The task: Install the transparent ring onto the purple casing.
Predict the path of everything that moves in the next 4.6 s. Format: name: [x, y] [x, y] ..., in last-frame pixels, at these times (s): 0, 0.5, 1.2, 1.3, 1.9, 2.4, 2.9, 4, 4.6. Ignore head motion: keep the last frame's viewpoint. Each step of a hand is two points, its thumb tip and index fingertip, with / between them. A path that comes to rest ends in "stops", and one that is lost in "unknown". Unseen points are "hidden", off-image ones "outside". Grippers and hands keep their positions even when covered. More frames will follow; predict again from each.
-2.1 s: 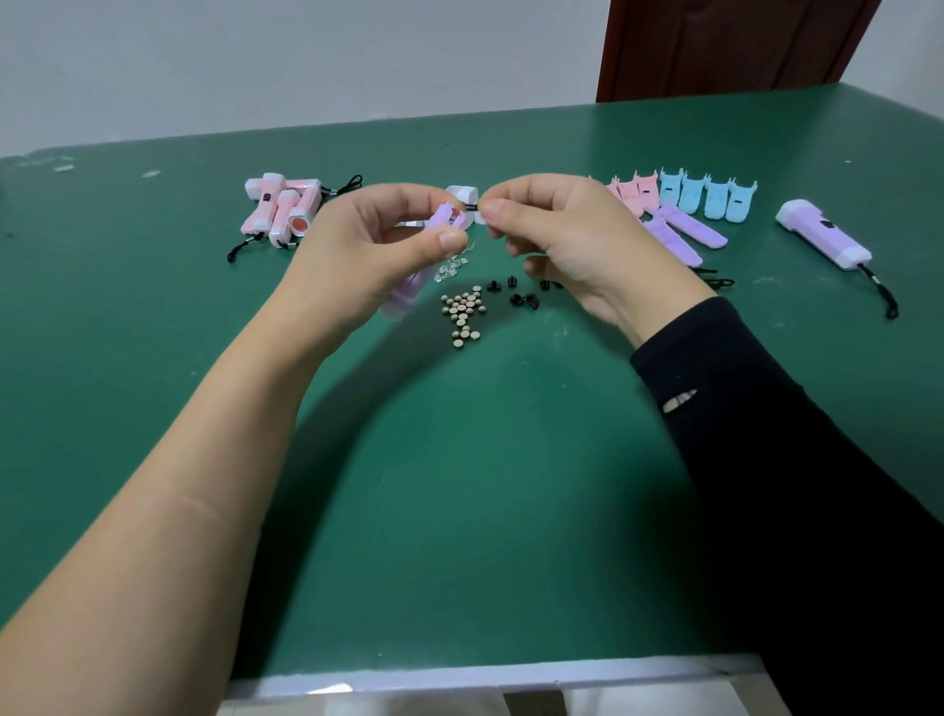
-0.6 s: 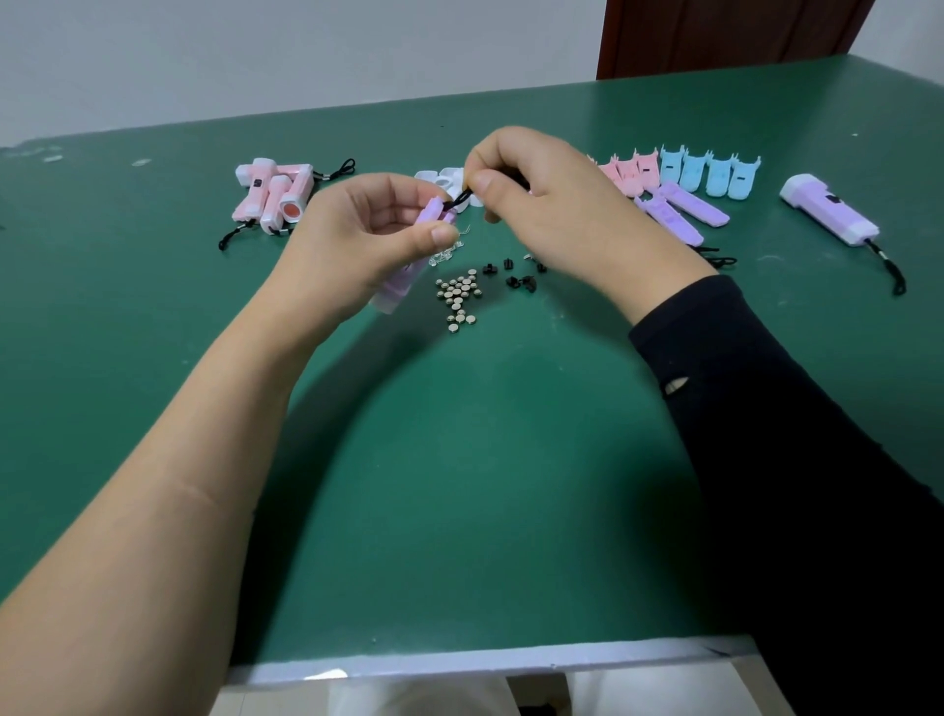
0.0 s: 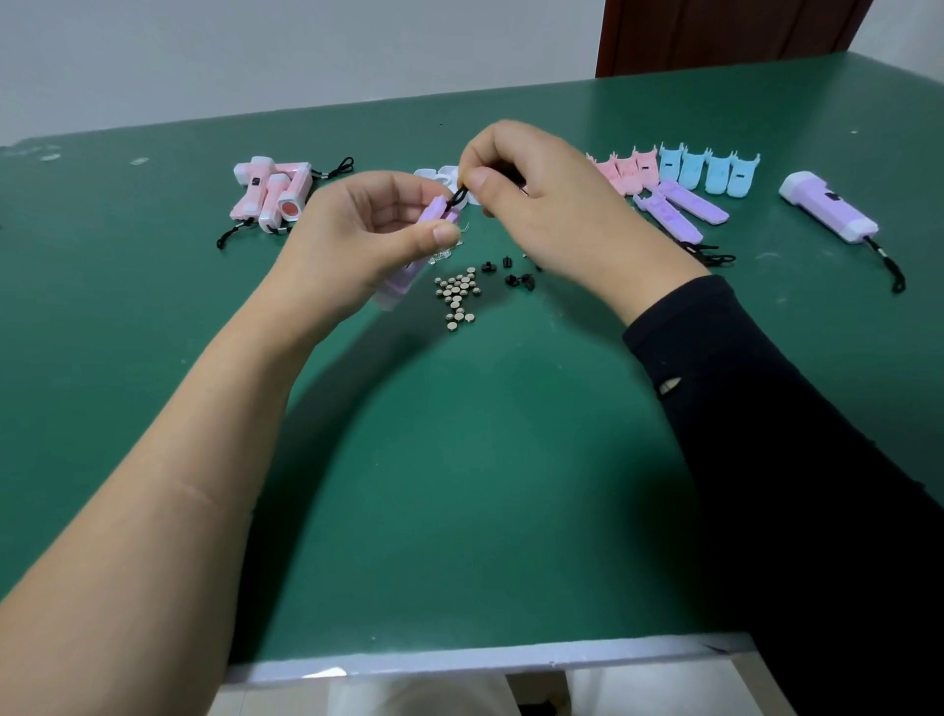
purple flashlight: [411, 254] [410, 222] [423, 214] [424, 215] [411, 225] [414, 210] [408, 217] stops
black wrist strap: [460, 195] [450, 198] [454, 199] [455, 202] [458, 213] [462, 180] [455, 193] [466, 219] [465, 216]
left hand: [456, 233]/[455, 209] [450, 217]/[438, 195] [456, 227]/[445, 199] [458, 231]/[445, 201] [461, 239]/[446, 207] [457, 220]/[437, 191] [460, 219]/[440, 190] [455, 235]/[453, 206] [452, 233]/[450, 198]
right hand: [471, 169]/[462, 182] [453, 183]/[461, 203] [459, 203]/[468, 212] [459, 207]/[469, 218] [461, 214]/[466, 209] [465, 192]/[461, 174] [465, 200]/[472, 172] [463, 219]/[506, 185] [477, 216]/[511, 184]

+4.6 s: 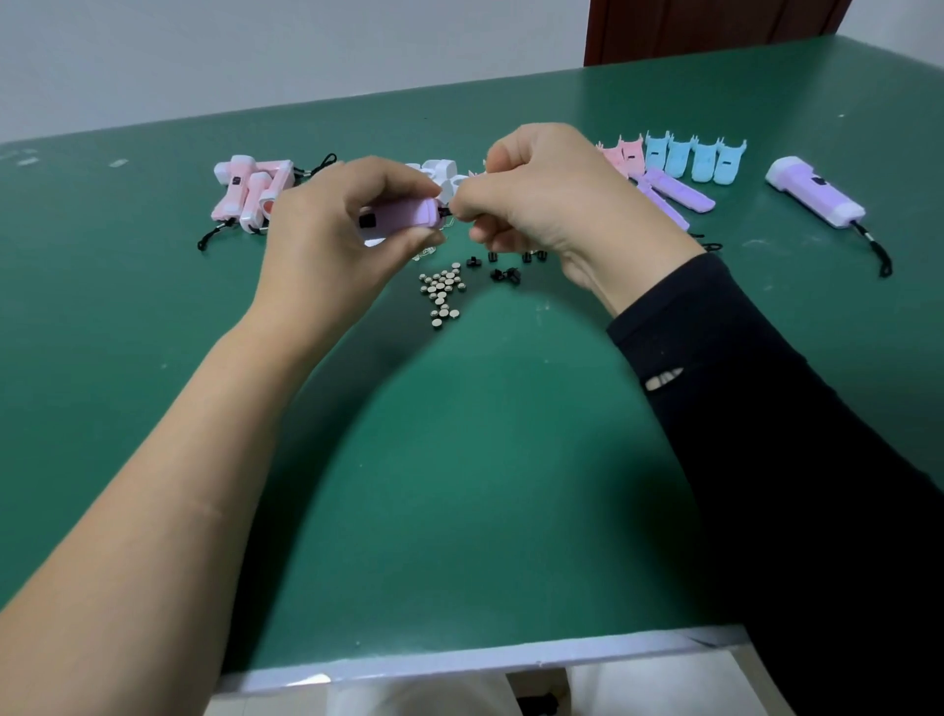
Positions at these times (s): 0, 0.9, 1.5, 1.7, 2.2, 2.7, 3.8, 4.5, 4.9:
purple flashlight: [386, 219] [419, 185] [415, 200] [415, 208] [399, 219] [406, 186] [362, 230] [231, 315] [242, 309]
black wrist strap: [445, 211] [515, 201] [500, 194] [503, 196] [480, 242] [484, 243] [413, 217] [292, 192] [294, 166]
left hand: [433, 229]/[430, 193] [420, 186]/[425, 154] [431, 200]/[434, 172] [431, 208]/[437, 178] [421, 225]/[416, 159] [394, 202]/[344, 86] [381, 229]/[388, 225] [263, 209]/[297, 228] [263, 198]/[305, 203]
right hand: [458, 211]/[490, 177] [455, 185]/[465, 174] [458, 186]/[469, 175] [461, 189]/[472, 182] [423, 194]/[437, 229] [444, 190]/[438, 211] [440, 224]/[431, 213] [389, 229]/[378, 219] [379, 212]/[379, 208]

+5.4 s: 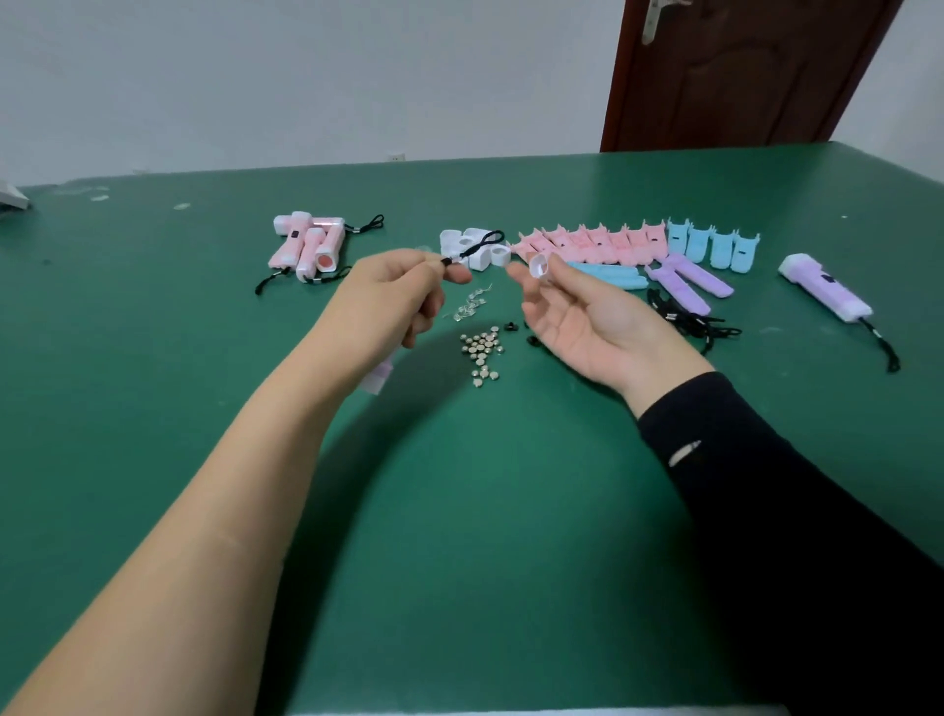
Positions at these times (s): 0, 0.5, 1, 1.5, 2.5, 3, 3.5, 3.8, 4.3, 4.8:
purple flashlight: [379, 371] [388, 376] [393, 380] [407, 381] [477, 306] [464, 309] [460, 303] [462, 316] [467, 296] [462, 293]
black wrist strap: [474, 248] [498, 261] [506, 263] [530, 245] [531, 267] [532, 279] [529, 273] [528, 291] [542, 309] [529, 321]
white end cap: [538, 266] [532, 250] [498, 262] [495, 275] [488, 293] [478, 296] [472, 290] [466, 299] [508, 270] [504, 275]
left hand: [437, 266]/[467, 280] [457, 277]/[475, 302] [463, 277]/[488, 302] [481, 279]/[489, 281] [494, 306]/[482, 309] [505, 313]/[481, 266] [491, 307]/[464, 224] [481, 316]/[460, 237] [498, 303]/[476, 315] [486, 295]/[477, 299]
right hand: [540, 260]/[530, 264] [535, 249]/[528, 245] [497, 262]/[502, 260] [502, 251]/[508, 252] [504, 268]/[491, 280] [476, 282]/[485, 300] [466, 276]/[481, 286] [462, 292]/[474, 312] [503, 266]/[501, 263] [502, 269]/[499, 270]

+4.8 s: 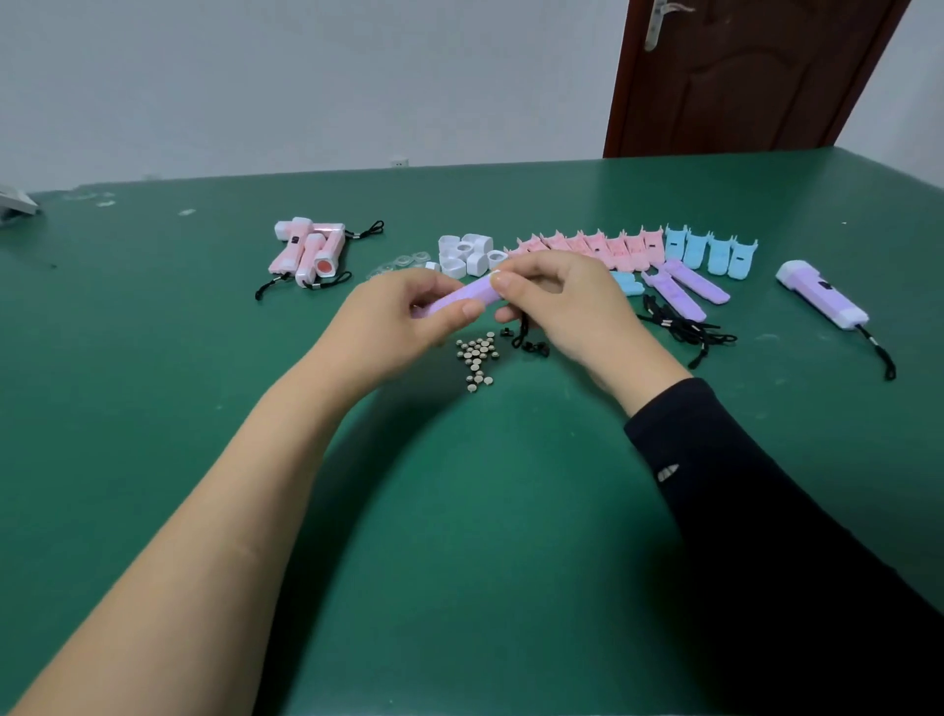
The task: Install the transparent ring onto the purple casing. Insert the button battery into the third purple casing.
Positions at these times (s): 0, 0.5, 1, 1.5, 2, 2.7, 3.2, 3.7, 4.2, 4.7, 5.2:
purple flashlight: [456, 300] [444, 281] [430, 282] [460, 268] [686, 194] [784, 297] [782, 291] [773, 277] [808, 302] stops
black wrist strap: [522, 328] [504, 364] [509, 392] [618, 338] [719, 288] hidden hidden hidden [872, 353] stops
white end cap: [497, 282] [494, 300] [565, 282] [634, 263] [702, 245] hidden hidden hidden [835, 324] stops
left hand: [480, 301]/[471, 306] [420, 245]/[433, 266] [400, 223]/[437, 248] [426, 232]/[483, 261] [466, 285]/[476, 277] [473, 312]/[486, 301] [474, 314]/[490, 305] [481, 318]/[497, 310] [493, 321]/[510, 314] [501, 329]/[518, 323] [501, 327]/[519, 322]
right hand: [495, 276]/[493, 277] [464, 302]/[457, 316] [443, 300]/[434, 325] [472, 288]/[464, 315] [716, 219]/[689, 244] [824, 297]/[834, 323] [814, 304]/[838, 287] [799, 272]/[810, 262] [703, 282]/[699, 291] [711, 292]/[718, 305] [735, 296]/[722, 314]

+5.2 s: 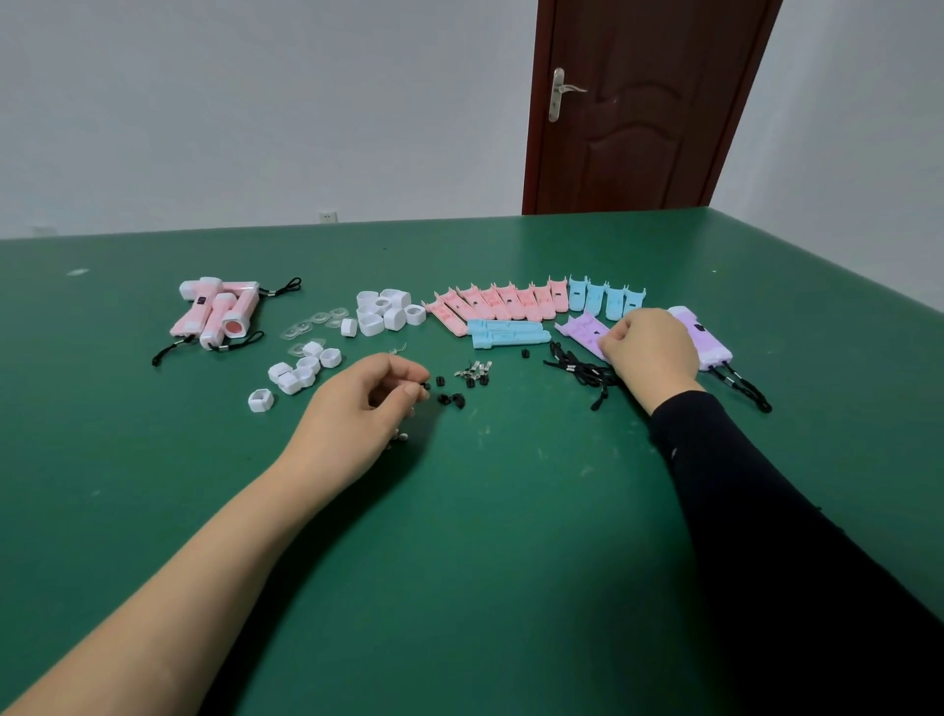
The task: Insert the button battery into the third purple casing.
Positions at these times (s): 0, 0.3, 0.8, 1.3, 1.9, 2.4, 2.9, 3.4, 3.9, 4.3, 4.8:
purple casing half: [586, 337] [585, 326] [342, 357] [303, 381] [304, 386] [325, 388] [319, 364] [326, 383] [335, 390] [345, 385] [357, 393]
small clear LED bulb: hidden hidden hidden hidden [384, 348] [374, 346] [373, 344] [374, 350] [372, 347] [373, 327] [367, 350]
left hand: [413, 383]/[429, 378] [413, 383]/[426, 375] [337, 313]/[361, 311] [302, 343]/[322, 342] [338, 354]/[343, 347] [367, 349]/[372, 361] [359, 337]/[366, 358] [359, 341]/[366, 366] [368, 344]/[377, 378] [335, 326]/[378, 350] [349, 339]/[383, 358]
right hand: [628, 341]/[619, 356] [616, 319]/[613, 339] [348, 358]/[366, 381] [383, 359]/[374, 358] [390, 343]/[384, 346] [385, 341]/[369, 340] [372, 339]/[371, 361] [373, 344]/[376, 365] [371, 346]/[369, 356] [371, 327]/[373, 341] [363, 347]/[374, 357]

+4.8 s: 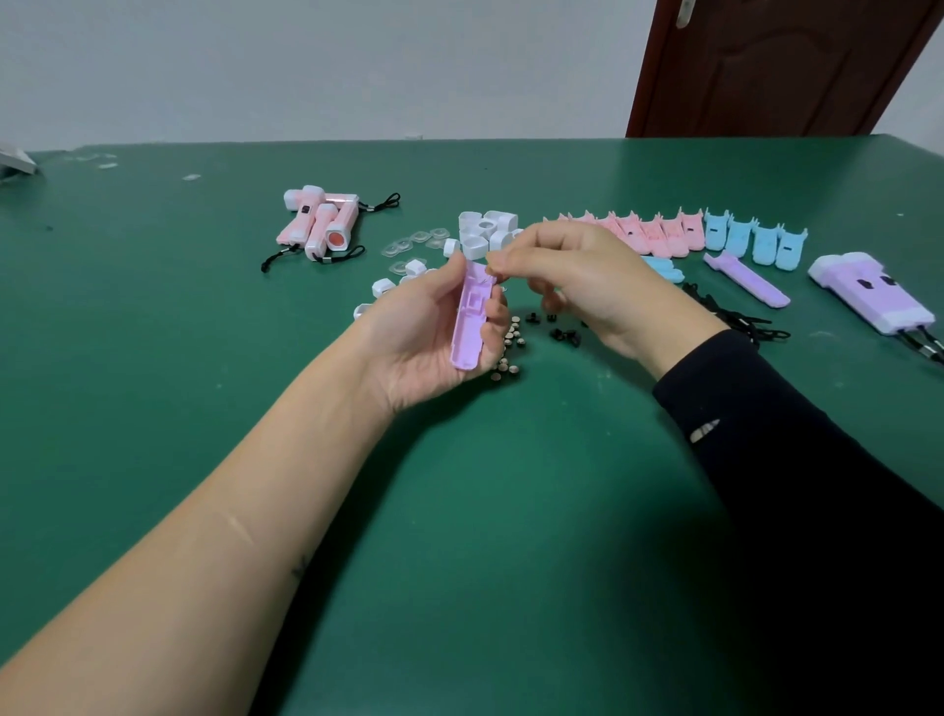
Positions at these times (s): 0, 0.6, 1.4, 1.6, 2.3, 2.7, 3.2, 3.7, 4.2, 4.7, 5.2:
purple casing half: [472, 314] [469, 313] [469, 321] [470, 321] [468, 313] [472, 306] [469, 309] [450, 292] [472, 302] [472, 300] [463, 302]
small clear LED bulb: [488, 267] [486, 269] [482, 275] [481, 275] [470, 272] [466, 262] [466, 258] [515, 242] [481, 246] [474, 250] [476, 252]
left hand: [465, 256]/[503, 279] [471, 252]/[501, 280] [476, 257]/[507, 281] [474, 256]/[504, 280] [467, 257]/[501, 268] [462, 248]/[509, 258] [466, 251]/[509, 260] [433, 242]/[463, 256] [465, 242]/[494, 264] [472, 239]/[496, 264] [465, 243]/[493, 273]
right hand: [483, 263]/[497, 275] [482, 267]/[495, 282] [477, 271]/[483, 278] [476, 271]/[482, 282] [470, 268]/[478, 270] [469, 253]/[485, 226] [462, 265]/[463, 225] [517, 243]/[512, 245] [484, 249]/[479, 251] [479, 249]/[476, 255] [477, 246]/[474, 259]

